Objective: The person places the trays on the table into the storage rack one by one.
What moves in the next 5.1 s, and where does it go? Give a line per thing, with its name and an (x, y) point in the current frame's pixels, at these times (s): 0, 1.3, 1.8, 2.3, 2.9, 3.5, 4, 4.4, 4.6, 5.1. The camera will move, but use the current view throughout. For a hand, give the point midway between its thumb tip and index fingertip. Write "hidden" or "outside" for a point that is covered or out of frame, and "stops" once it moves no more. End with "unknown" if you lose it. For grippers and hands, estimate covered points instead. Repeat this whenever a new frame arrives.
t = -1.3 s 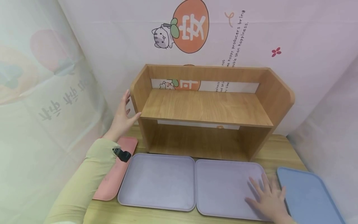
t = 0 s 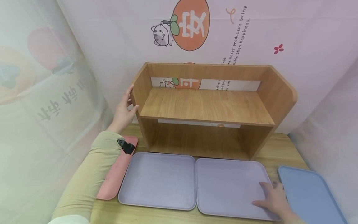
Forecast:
lavender plastic tray: (234, 188) (239, 190) (242, 191) (243, 192) (247, 189) (225, 176) (211, 150) (210, 137) (209, 133) (205, 125)
right hand: (261, 193) (281, 194) (288, 195) (283, 191) (288, 185) (274, 167) (263, 147) (260, 140) (257, 138) (251, 131)

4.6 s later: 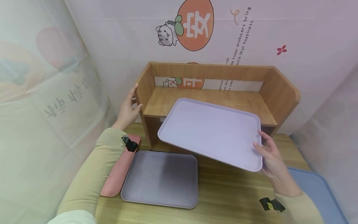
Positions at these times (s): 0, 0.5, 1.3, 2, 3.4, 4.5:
lavender plastic tray: (213, 132) (208, 124) (210, 120) (211, 118) (207, 118) (194, 123)
right hand: (260, 137) (254, 131) (252, 133) (254, 126) (254, 124) (241, 140)

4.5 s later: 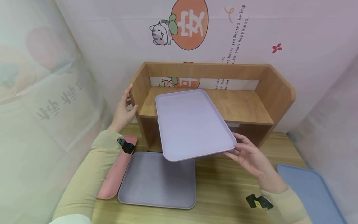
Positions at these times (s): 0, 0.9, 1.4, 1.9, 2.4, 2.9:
lavender plastic tray: (190, 123) (182, 119) (182, 119) (181, 118) (176, 114) (172, 111)
right hand: (237, 139) (220, 138) (220, 138) (218, 136) (210, 132) (203, 130)

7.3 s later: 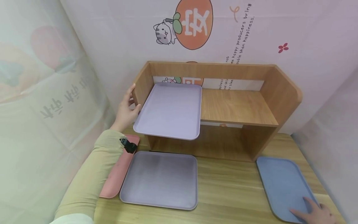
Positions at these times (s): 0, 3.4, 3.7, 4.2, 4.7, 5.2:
blue plastic tray: (287, 188) (295, 109) (266, 109) (246, 123) (241, 126) (240, 123)
right hand: (303, 207) (334, 126) (303, 125) (280, 134) (271, 135) (274, 136)

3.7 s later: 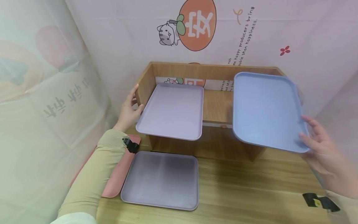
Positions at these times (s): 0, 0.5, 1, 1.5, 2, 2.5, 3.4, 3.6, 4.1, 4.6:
blue plastic tray: (268, 111) (248, 124) (243, 127) (242, 124) (243, 124) (241, 119) (241, 110) (241, 110) (240, 108) (238, 108)
right hand: (305, 126) (282, 136) (273, 136) (276, 137) (277, 141) (273, 135) (273, 126) (274, 128) (272, 125) (270, 126)

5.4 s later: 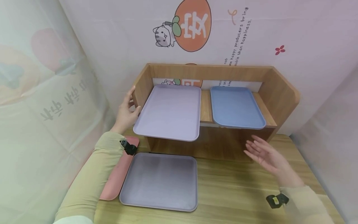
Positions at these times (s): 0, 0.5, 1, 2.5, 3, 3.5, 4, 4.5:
lavender plastic tray: (161, 181) (161, 181) (161, 181) (161, 181) (161, 181) (165, 182) (169, 183) (170, 184)
right hand: (258, 141) (233, 165) (211, 176) (199, 183) (200, 183) (204, 181) (207, 179) (207, 179)

